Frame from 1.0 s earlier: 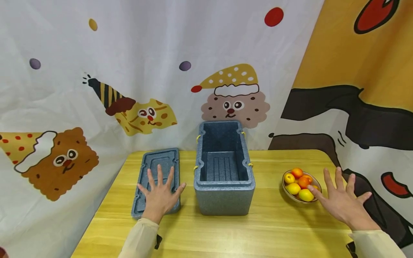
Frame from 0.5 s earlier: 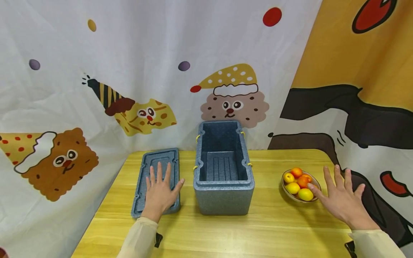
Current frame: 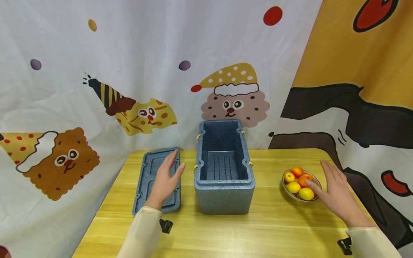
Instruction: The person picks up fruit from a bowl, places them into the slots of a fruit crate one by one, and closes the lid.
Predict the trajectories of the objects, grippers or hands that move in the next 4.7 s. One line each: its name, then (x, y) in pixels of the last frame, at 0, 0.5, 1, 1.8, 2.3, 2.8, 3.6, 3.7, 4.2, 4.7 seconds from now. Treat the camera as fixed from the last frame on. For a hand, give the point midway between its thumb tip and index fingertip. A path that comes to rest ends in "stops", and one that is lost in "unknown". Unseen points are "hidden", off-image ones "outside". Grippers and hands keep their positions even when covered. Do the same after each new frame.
left hand: (182, 157) (199, 152) (202, 154) stops
right hand: (317, 171) (314, 172) (312, 174) (314, 174) (307, 183) (302, 186) (303, 183) (303, 183) (303, 182) (309, 177)

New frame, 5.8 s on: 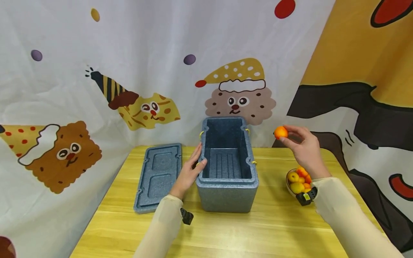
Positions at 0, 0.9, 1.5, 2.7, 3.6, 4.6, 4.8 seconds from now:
red-orange nectarine: (281, 133) (241, 127) (237, 127) (229, 159) stops
right hand: (284, 132) (245, 125) (239, 126) (239, 127) (245, 127) (277, 135) (282, 140)

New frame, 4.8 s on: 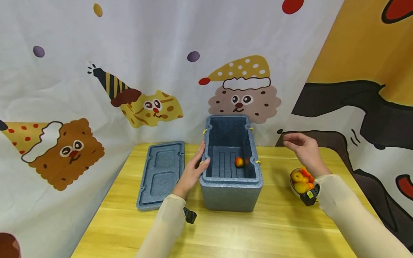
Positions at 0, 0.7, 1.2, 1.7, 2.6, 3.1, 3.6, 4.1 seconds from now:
orange-yellow nectarine: (305, 172) (305, 172) (305, 172) (305, 172) (305, 172) (308, 169) (309, 163) (298, 142)
right hand: (287, 139) (307, 154) (308, 162) (307, 164) (305, 170) (309, 166) (311, 159) (301, 139)

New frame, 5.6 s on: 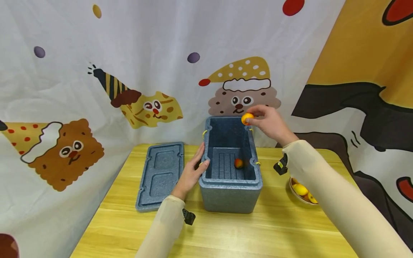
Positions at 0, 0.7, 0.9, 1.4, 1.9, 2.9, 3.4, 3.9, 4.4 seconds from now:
orange-yellow nectarine: (248, 119) (239, 129) (237, 130) (234, 131) (230, 149) stops
right hand: (248, 117) (238, 127) (236, 128) (234, 129) (235, 129) (258, 128) (277, 135) (292, 145) (303, 156)

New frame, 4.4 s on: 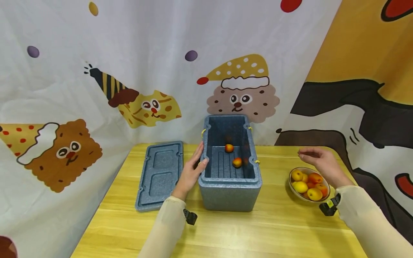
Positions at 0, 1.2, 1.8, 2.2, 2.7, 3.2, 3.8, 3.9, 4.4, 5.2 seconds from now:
small round yellow fruit: (297, 176) (297, 176) (297, 175) (296, 176) (296, 176) (296, 174) (296, 155) (295, 152) (285, 141) (263, 122)
right hand: (302, 154) (299, 168) (295, 175) (294, 175) (294, 175) (295, 171) (296, 153) (295, 150) (286, 138) (262, 120)

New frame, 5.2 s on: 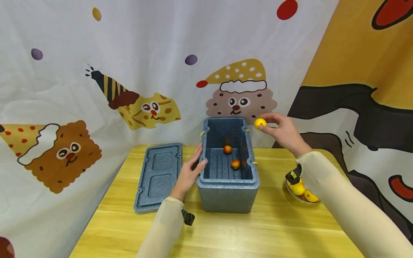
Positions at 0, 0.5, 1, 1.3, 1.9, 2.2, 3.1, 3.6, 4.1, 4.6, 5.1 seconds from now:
small round yellow fruit: (260, 124) (247, 125) (240, 127) (236, 129) (227, 133) (229, 135) (217, 150) stops
right hand: (260, 122) (247, 124) (239, 126) (235, 128) (226, 133) (226, 135) (228, 135) (240, 128) (259, 124) (280, 123) (287, 126)

